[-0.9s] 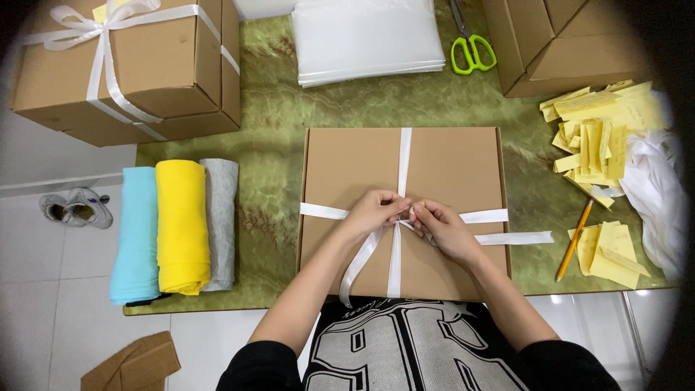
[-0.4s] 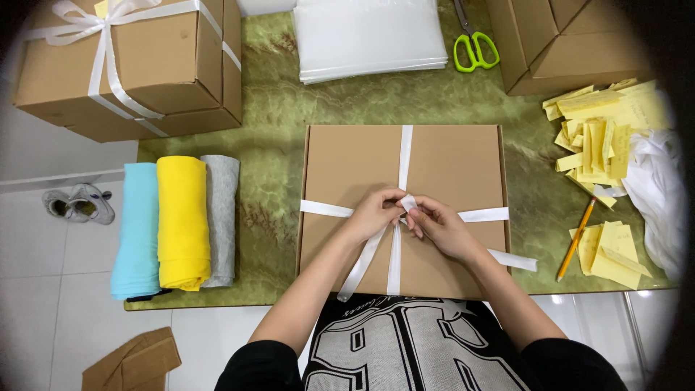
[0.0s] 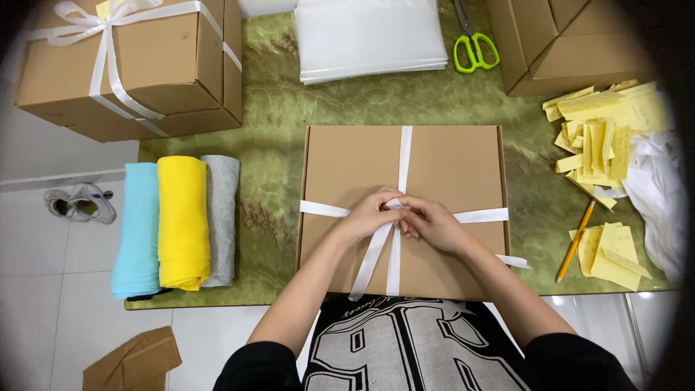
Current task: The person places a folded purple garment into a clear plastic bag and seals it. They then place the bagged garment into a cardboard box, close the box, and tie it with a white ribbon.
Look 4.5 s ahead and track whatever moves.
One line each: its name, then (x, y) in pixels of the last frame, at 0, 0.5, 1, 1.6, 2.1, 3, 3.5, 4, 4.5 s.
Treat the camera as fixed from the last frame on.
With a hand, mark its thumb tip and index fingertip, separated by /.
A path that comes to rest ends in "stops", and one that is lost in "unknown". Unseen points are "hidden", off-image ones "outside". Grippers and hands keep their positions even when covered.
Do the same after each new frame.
white ribbon: (400, 211) (400, 210) (404, 209) (411, 218) (414, 211) (409, 206) (410, 204) (400, 205) (399, 209)
left hand: (403, 216)/(413, 201) (411, 209)/(418, 198) (410, 205)/(409, 193) (414, 222)/(420, 216) (406, 211)/(418, 206) (371, 204)/(370, 203) (406, 219)/(411, 184) (345, 174)/(339, 150) (383, 225)/(386, 210)
right hand: (404, 212)/(387, 210) (407, 215)/(396, 207) (412, 210)/(419, 196) (429, 206)/(438, 191) (418, 211)/(415, 202) (455, 210)/(454, 212) (445, 183)/(440, 185) (425, 217)/(427, 214) (380, 236)/(399, 246)

